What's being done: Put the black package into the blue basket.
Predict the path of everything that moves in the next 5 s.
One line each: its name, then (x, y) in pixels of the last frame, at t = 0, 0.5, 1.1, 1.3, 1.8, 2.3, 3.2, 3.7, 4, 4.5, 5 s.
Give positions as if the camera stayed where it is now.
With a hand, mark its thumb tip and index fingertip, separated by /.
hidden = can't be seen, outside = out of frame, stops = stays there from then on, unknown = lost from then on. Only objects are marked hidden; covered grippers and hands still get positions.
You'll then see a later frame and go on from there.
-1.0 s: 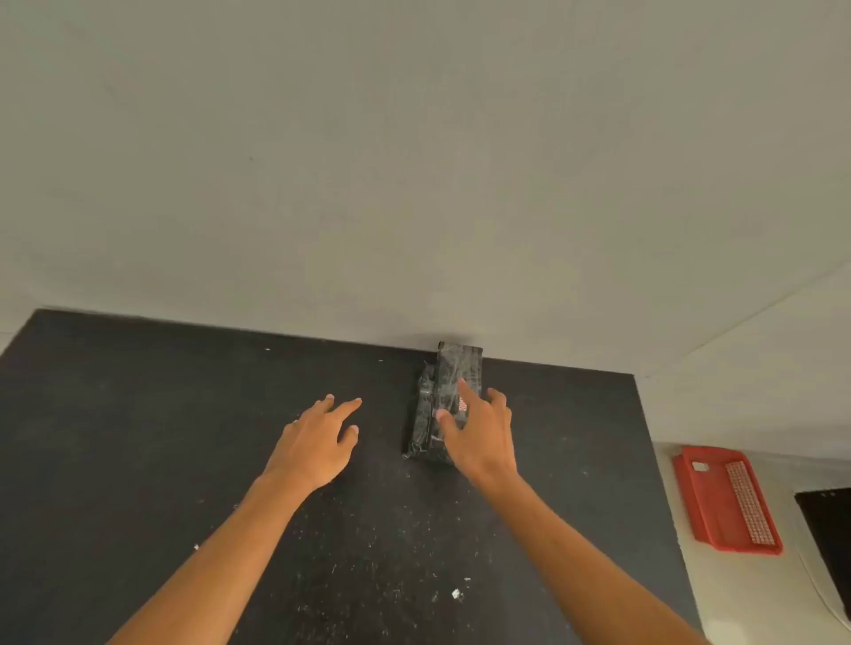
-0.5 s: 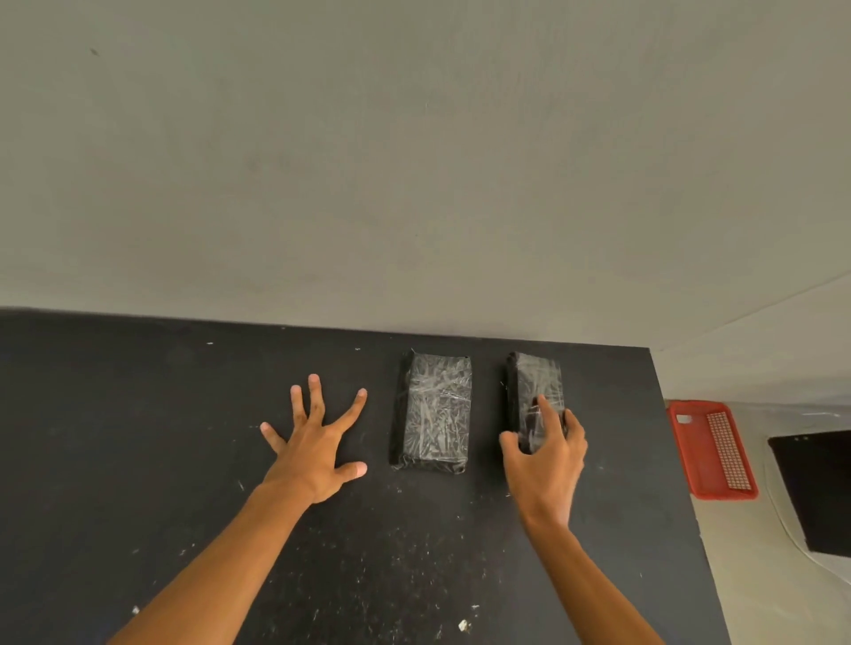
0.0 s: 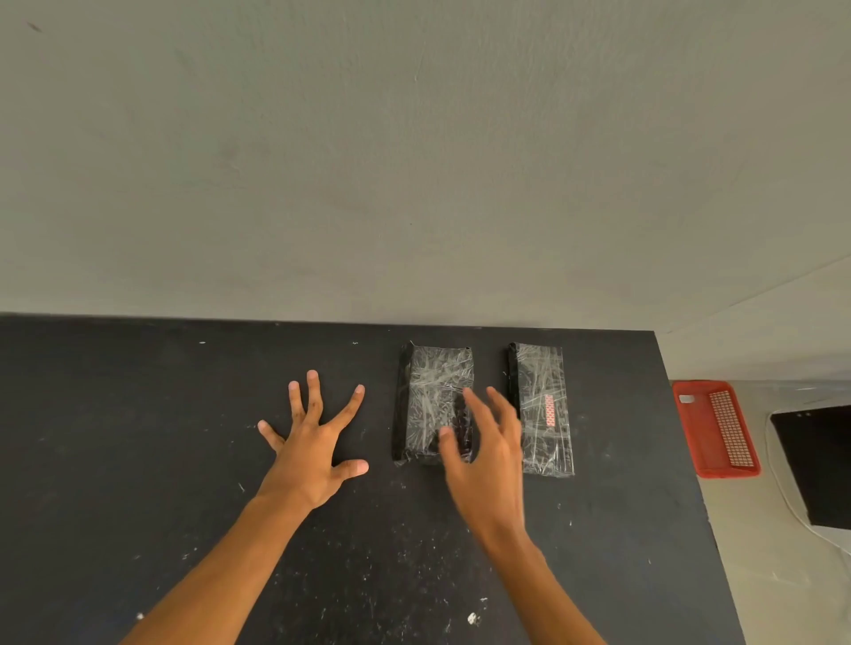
wide black wrapped package labeled A: (436, 403) (438, 403) (590, 511) (609, 516) outside outside (613, 437) (580, 429) (587, 426) stops
left hand: (366, 463)/(356, 384) (365, 459)/(354, 389) (350, 522)/(355, 459) (373, 519)/(372, 467) (644, 538)/(640, 511) outside (582, 444)/(559, 434) (568, 482)/(542, 439) (581, 480)/(553, 438) (583, 475)/(561, 433) (785, 461)/(787, 459)
right hand: (446, 427)/(466, 388) (403, 438)/(442, 408) (651, 544)/(572, 502) (717, 570)/(565, 499) outside outside (632, 448)/(628, 434) (596, 447)/(585, 427) (607, 451)/(593, 424) (612, 451)/(594, 424) outside

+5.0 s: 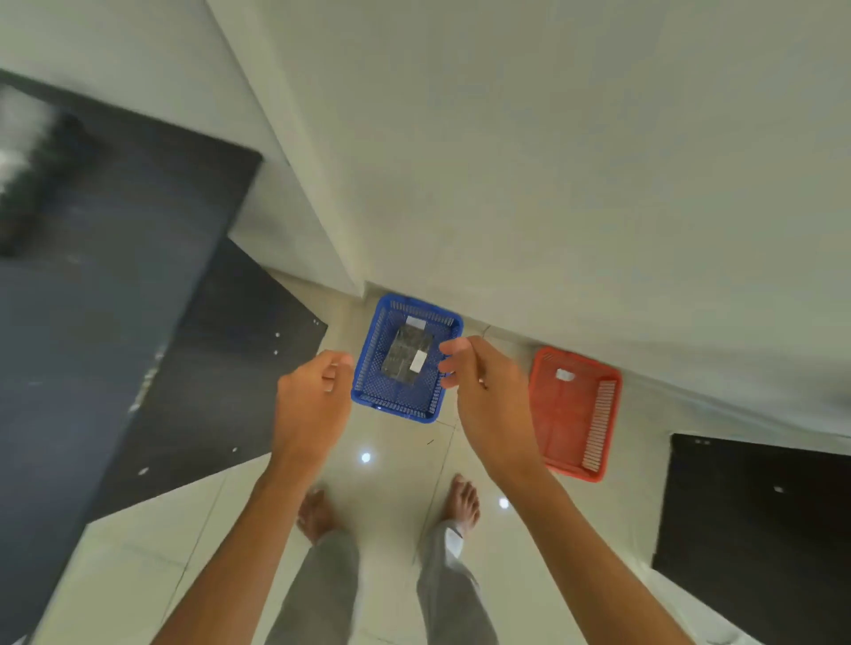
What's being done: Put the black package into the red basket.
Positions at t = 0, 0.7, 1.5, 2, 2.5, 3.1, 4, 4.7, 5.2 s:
narrow black wrapped package labeled B: (33, 162) (33, 162) (33, 162) (35, 169) outside hidden outside (632, 404) (555, 407)

